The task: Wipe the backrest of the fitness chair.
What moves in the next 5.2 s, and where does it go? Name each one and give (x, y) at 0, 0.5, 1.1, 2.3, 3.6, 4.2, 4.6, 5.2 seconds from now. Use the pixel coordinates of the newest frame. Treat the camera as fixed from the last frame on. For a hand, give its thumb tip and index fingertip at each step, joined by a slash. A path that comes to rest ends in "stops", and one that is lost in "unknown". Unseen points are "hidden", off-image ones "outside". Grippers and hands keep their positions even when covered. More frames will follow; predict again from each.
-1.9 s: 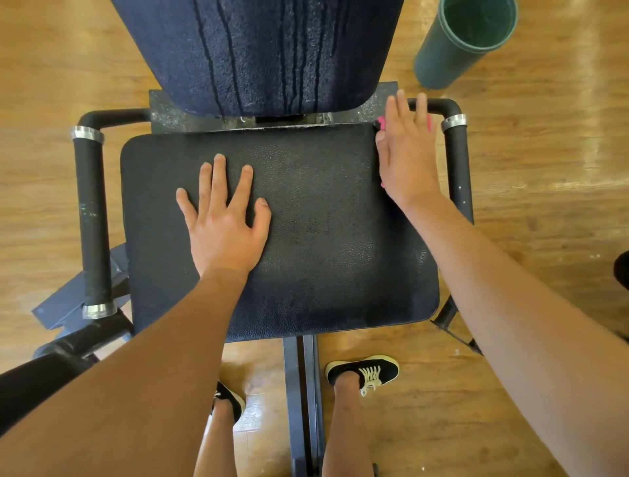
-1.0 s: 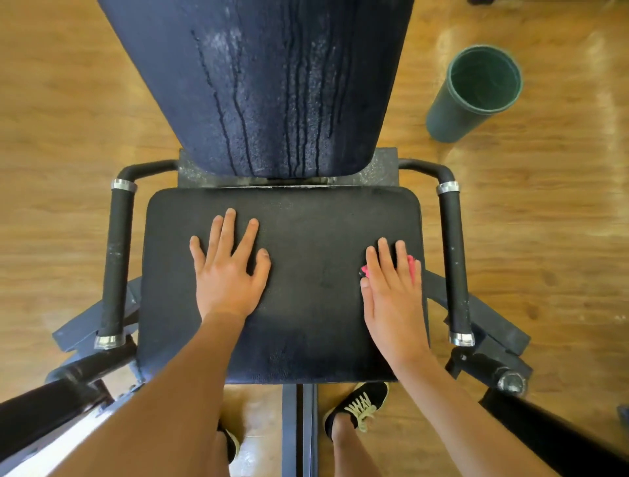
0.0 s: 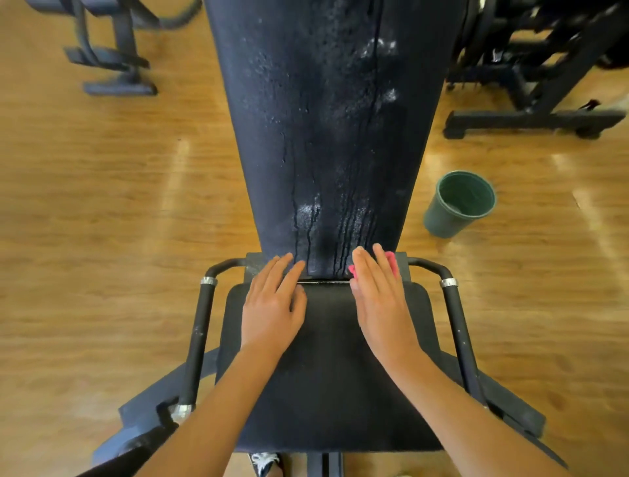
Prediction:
pink cleaning cloth with dark edging: (374, 273) (411, 88) outside outside outside outside outside outside
left hand: (295, 286)/(297, 264) (282, 127)/(282, 88) outside outside outside outside outside outside
right hand: (356, 278)/(360, 251) (377, 102)/(386, 47) outside outside outside outside outside outside

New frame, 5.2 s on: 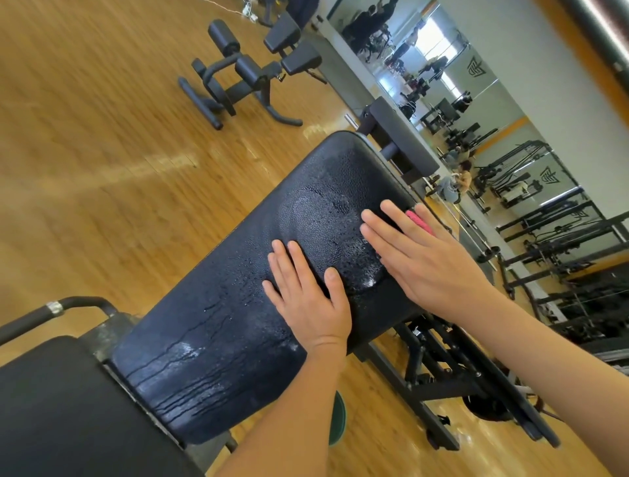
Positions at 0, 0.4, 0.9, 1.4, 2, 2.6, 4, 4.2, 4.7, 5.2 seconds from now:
pink cleaning cloth with dark edging: (410, 236) (371, 189) (366, 185) (410, 254) (351, 200) (383, 257) (365, 246) (323, 201) (385, 264) (322, 211)
left hand: (323, 267)/(288, 243) (322, 266)/(287, 242) (292, 263)/(270, 235) (290, 264)/(267, 237) (289, 264)/(266, 237) (285, 267)/(264, 237) (281, 266)/(265, 236) (280, 268)/(264, 236) (281, 267)/(263, 237) (257, 275)/(232, 249)
right hand: (386, 254)/(368, 217) (338, 210)/(327, 176) (328, 198)/(318, 166) (386, 271)/(365, 237) (325, 214)/(306, 178) (364, 269)/(340, 237) (339, 259)/(320, 225) (295, 214)/(279, 182) (363, 279)/(343, 247) (292, 224)/(281, 192)

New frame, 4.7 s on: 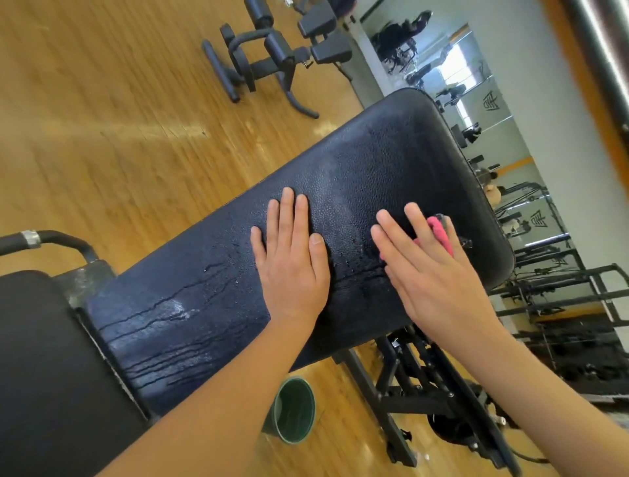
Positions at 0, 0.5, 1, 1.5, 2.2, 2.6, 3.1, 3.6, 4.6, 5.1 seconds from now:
pink cleaning cloth with dark edging: (427, 248) (368, 176) (421, 276) (361, 193) (367, 226) (342, 193) (383, 278) (352, 245) (299, 207) (342, 270)
left hand: (307, 231)/(292, 196) (279, 235)/(255, 202) (276, 236)/(252, 202) (275, 236)/(253, 202) (274, 236)/(253, 203) (272, 236)/(253, 202) (261, 250)/(241, 219) (250, 265)/(231, 234) stops
right hand: (396, 261)/(383, 221) (333, 183)/(325, 146) (393, 288)/(374, 251) (326, 206)/(315, 169) (335, 237)/(322, 198) (310, 207)/(296, 166) (361, 291)/(337, 252) (324, 252)/(307, 214) (268, 220)/(255, 183) (317, 281)/(299, 243)

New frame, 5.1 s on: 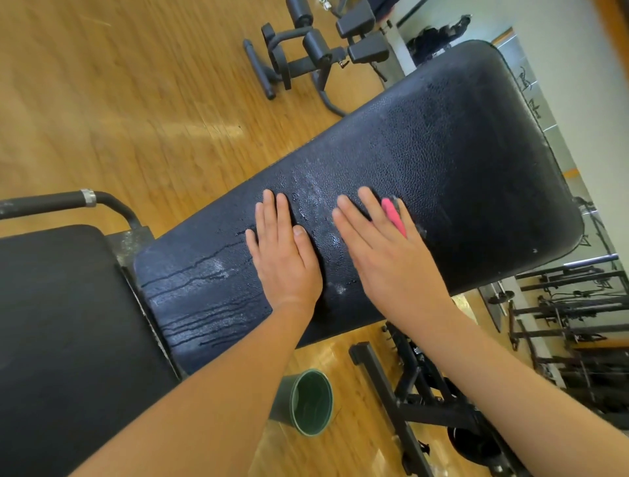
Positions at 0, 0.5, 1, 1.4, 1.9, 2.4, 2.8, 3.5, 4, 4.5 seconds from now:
pink cleaning cloth with dark edging: (388, 233) (390, 267) (367, 248) (351, 223) (344, 224) (314, 249) (305, 245) (286, 222) (276, 197) (324, 279)
left hand: (290, 227)/(275, 195) (288, 226)/(275, 194) (272, 236)/(260, 206) (271, 238)/(260, 207) (271, 237)/(260, 208) (318, 238)/(300, 205) (315, 234)/(306, 204) (301, 216)/(280, 187) (289, 188)/(273, 155) (340, 281)/(324, 245)
right hand: (360, 244)/(345, 203) (364, 278)/(344, 240) (336, 255)/(326, 216) (312, 232)/(304, 193) (309, 227)/(297, 187) (371, 223)/(355, 186) (379, 228)/(372, 188) (371, 233)/(368, 184) stops

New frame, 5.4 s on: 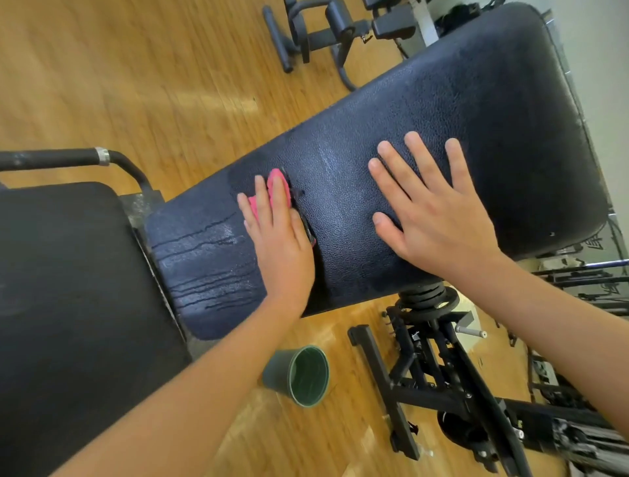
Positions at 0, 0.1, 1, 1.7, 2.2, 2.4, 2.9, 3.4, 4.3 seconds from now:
pink cleaning cloth with dark edging: (278, 205) (286, 228) (306, 268) (248, 190) (277, 257) (252, 197) (266, 250) (265, 252) (241, 218)
left hand: (283, 212)/(269, 176) (294, 233)/(282, 197) (320, 279)/(306, 241) (248, 198)/(236, 163) (283, 266)/(280, 229) (254, 206)/(246, 168) (274, 262)/(264, 226) (278, 264)/(264, 229) (254, 235)/(238, 200)
right hand: (383, 205)/(385, 153) (381, 207)/(384, 154) (382, 205)/(384, 153) (380, 205)/(382, 153) (379, 206)/(380, 154) (379, 207)/(381, 154) (378, 206)/(381, 154) (307, 225)/(304, 177) (299, 232)/(299, 179)

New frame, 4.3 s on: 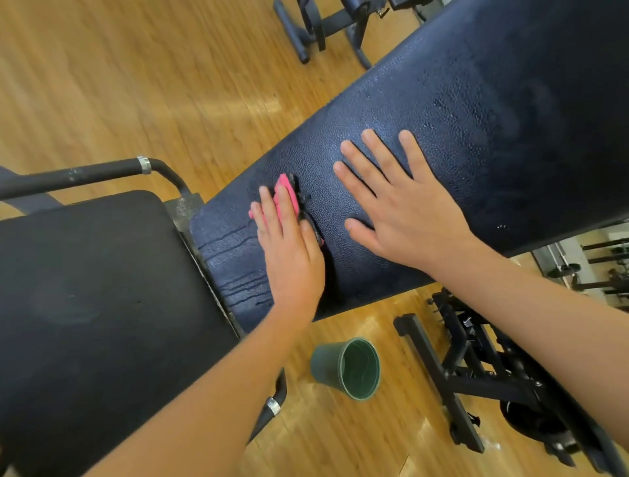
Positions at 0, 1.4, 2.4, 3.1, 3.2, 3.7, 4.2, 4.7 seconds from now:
pink cleaning cloth with dark edging: (284, 207) (298, 290) (273, 255) (273, 278) (277, 292) (272, 291) (240, 264) (257, 278)
left hand: (299, 222)/(278, 188) (312, 304)/(298, 268) (288, 262)/(271, 228) (287, 285)/(266, 250) (296, 305)/(277, 272) (288, 302)/(276, 267) (247, 265)/(234, 236) (270, 288)/(253, 256)
right hand: (348, 214)/(342, 155) (346, 214)/(340, 156) (345, 212)/(338, 155) (346, 211)/(340, 154) (345, 212)/(338, 156) (310, 252)/(297, 212) stops

